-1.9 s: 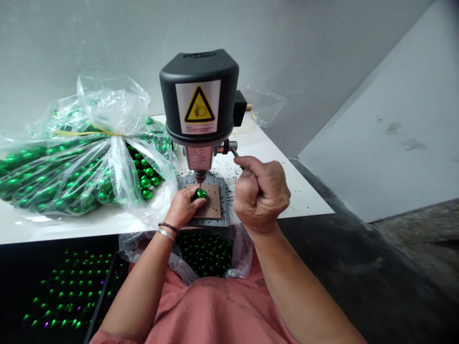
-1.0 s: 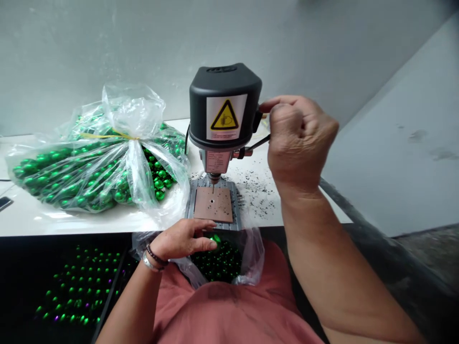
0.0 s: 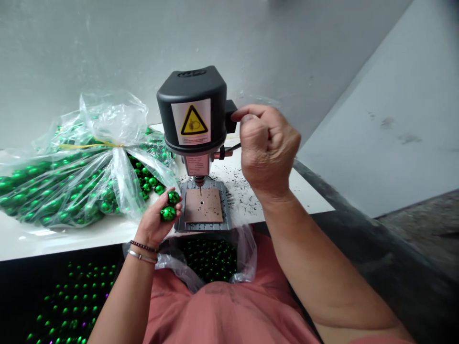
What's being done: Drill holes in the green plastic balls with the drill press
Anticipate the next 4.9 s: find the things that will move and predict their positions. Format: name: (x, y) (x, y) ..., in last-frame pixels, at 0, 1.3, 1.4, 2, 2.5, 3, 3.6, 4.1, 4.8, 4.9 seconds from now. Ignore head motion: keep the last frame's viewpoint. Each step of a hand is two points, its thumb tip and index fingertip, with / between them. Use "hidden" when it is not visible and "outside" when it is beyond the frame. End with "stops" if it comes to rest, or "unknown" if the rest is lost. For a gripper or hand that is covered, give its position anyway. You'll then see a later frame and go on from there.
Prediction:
drill press lever with red grip: (237, 146) (236, 135) (236, 135) (237, 135) (252, 147) (237, 166) (236, 166) (235, 147) stops
green plastic ball: (173, 198) (194, 197) (197, 196) (201, 198) (202, 200) (202, 200) (202, 200) (207, 232) hidden hidden
green plastic ball: (168, 213) (187, 216) hidden hidden hidden hidden hidden hidden (187, 211) (190, 209)
left hand: (169, 194)/(174, 190) (202, 198)/(197, 194) (205, 198)/(200, 194) (206, 203)/(200, 194) (206, 205)/(200, 199) (206, 204)/(200, 199) (205, 205)/(199, 198) (210, 243)/(209, 221) (196, 215)/(190, 202) (196, 212)/(190, 201)

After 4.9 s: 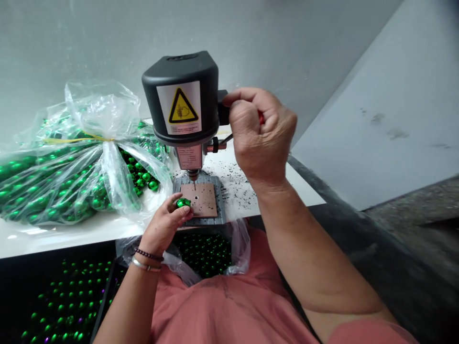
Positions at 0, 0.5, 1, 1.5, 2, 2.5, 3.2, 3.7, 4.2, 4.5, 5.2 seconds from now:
drill press lever with red grip: (230, 137) (231, 136) (230, 129) (230, 135) (233, 156) (229, 161) (227, 133) (227, 132) (229, 133) (230, 133) (233, 131)
green plastic ball: (184, 204) (190, 196) (196, 194) (197, 195) (197, 195) (197, 195) (192, 200) hidden hidden hidden hidden
green plastic ball: hidden hidden hidden hidden hidden hidden hidden hidden (151, 183) (161, 190) (192, 194)
green plastic ball: hidden hidden hidden hidden hidden hidden hidden hidden (156, 195) (157, 210) hidden
left hand: (189, 207)/(183, 195) (196, 200)/(193, 192) (201, 198)/(197, 190) (200, 199)/(199, 195) (200, 199)/(199, 194) (200, 199)/(198, 194) (196, 208)/(195, 198) (150, 181)/(143, 174) (158, 182)/(156, 180) (159, 191)/(163, 183) (197, 200)/(195, 191)
right hand: (237, 103)/(222, 104) (236, 104)/(224, 104) (232, 82)/(221, 97) (237, 103)/(221, 106) (238, 158)/(223, 147) (234, 169)/(222, 159) (237, 98)/(219, 102) (236, 96)/(220, 98) (239, 99)/(222, 102) (238, 99)/(224, 104) (238, 78)/(224, 99)

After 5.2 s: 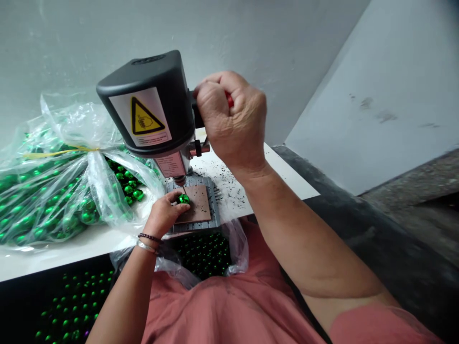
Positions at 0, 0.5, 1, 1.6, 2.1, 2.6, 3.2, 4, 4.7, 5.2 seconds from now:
drill press lever with red grip: (208, 137) (208, 135) (211, 160) (208, 166) (205, 141) (205, 143) (206, 144) (212, 138) (209, 132) (208, 130)
green plastic ball: (184, 200) (188, 198) (188, 200) (187, 200) (189, 218) hidden hidden hidden hidden hidden
green plastic ball: hidden hidden hidden hidden hidden (174, 214) (174, 205) (187, 200) (181, 198) (189, 199)
left hand: (188, 205)/(186, 196) (192, 204)/(188, 193) (193, 203)/(190, 197) (191, 204)/(188, 193) (193, 226)/(191, 214) (174, 206)/(176, 203) (170, 202)/(174, 195) (189, 203)/(186, 191) (186, 200)/(184, 194) (192, 203)/(189, 192)
right hand: (203, 82)/(194, 104) (200, 78)/(192, 100) (215, 160)/(199, 145) (214, 185)/(201, 175) (207, 99)/(190, 108) (205, 103)/(193, 115) (204, 105)/(196, 120) (207, 104)/(199, 120) (204, 71)/(212, 98) (201, 68)/(211, 93)

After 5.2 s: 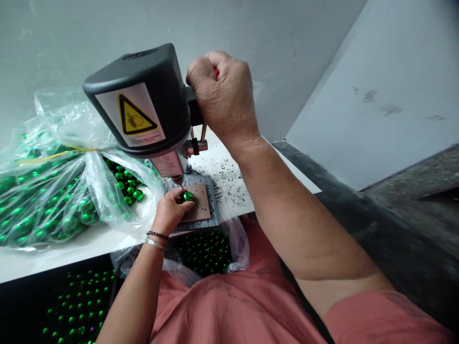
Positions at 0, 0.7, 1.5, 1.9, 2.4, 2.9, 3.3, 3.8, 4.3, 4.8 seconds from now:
drill press lever with red grip: (204, 128) (207, 159) (205, 162) (199, 143) (198, 137) (201, 136) (201, 138) (209, 136) (205, 128) (207, 129)
green plastic ball: hidden hidden hidden hidden hidden hidden (147, 196) (174, 203) (173, 199) (182, 198)
green plastic ball: hidden hidden hidden hidden hidden hidden (146, 215) (158, 217) (170, 218) hidden
left hand: (192, 202)/(188, 191) (191, 203)/(191, 195) (191, 203)/(191, 198) (189, 207)/(187, 196) (146, 193)/(145, 187) (151, 199)/(153, 189) (142, 192)/(150, 193) (181, 206)/(174, 197) (177, 200)/(177, 194) (185, 204)/(181, 193)
right hand: (195, 61)/(206, 89) (211, 157)/(195, 143) (212, 182)/(198, 173) (205, 117)/(189, 116) (199, 102)/(184, 101) (198, 100)/(186, 100) (200, 105)/(188, 105) (200, 108)/(191, 112) (195, 77)/(191, 101) (190, 80)/(193, 99)

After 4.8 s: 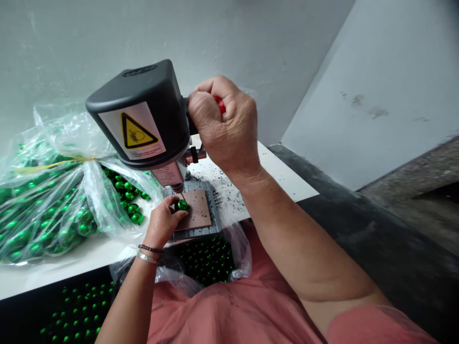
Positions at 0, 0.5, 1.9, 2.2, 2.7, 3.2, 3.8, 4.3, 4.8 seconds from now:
drill press lever with red grip: (206, 140) (206, 140) (215, 177) (212, 178) (208, 182) (207, 150) (210, 153) stops
green plastic ball: (182, 205) (187, 204) (187, 206) (187, 205) (186, 206) (192, 227) hidden hidden hidden
green plastic ball: hidden hidden hidden hidden hidden hidden (171, 212) (183, 208) (184, 205)
left hand: (185, 211)/(181, 200) (191, 210)/(186, 198) (191, 210)/(191, 202) (191, 211)/(190, 201) (190, 211)/(189, 205) (194, 234)/(190, 215) (172, 213)/(172, 203) (186, 213)/(182, 199) (188, 210)/(187, 200)
right hand: (189, 95)/(192, 112) (190, 95)/(192, 112) (210, 179)/(199, 174) (210, 185)/(199, 179) (211, 193)/(198, 190) (200, 131)/(190, 137) (201, 138)/(191, 137) (201, 140)/(194, 140) (200, 131)/(195, 139)

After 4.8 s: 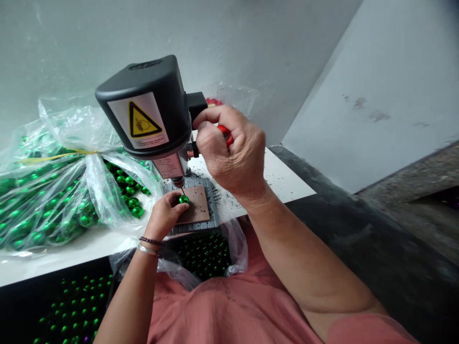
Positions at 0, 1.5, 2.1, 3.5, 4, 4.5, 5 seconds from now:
drill press lever with red grip: (213, 142) (213, 152) (213, 172) (207, 144) (211, 144) stops
green plastic ball: hidden hidden hidden hidden (155, 199) (176, 206) (176, 201)
green plastic ball: hidden hidden hidden hidden (150, 220) (166, 225) (170, 222)
left hand: (188, 204)/(186, 195) (191, 205)/(189, 192) (191, 205)/(189, 193) (142, 203)/(139, 198) (151, 199)/(157, 194) (171, 202)/(176, 201) (180, 204)/(180, 199)
right hand: (202, 124)/(197, 131) (205, 145)/(198, 149) (209, 176)/(198, 169) (200, 127)/(189, 127) (202, 130)/(193, 129) (202, 132)/(195, 131) (202, 131)/(195, 132)

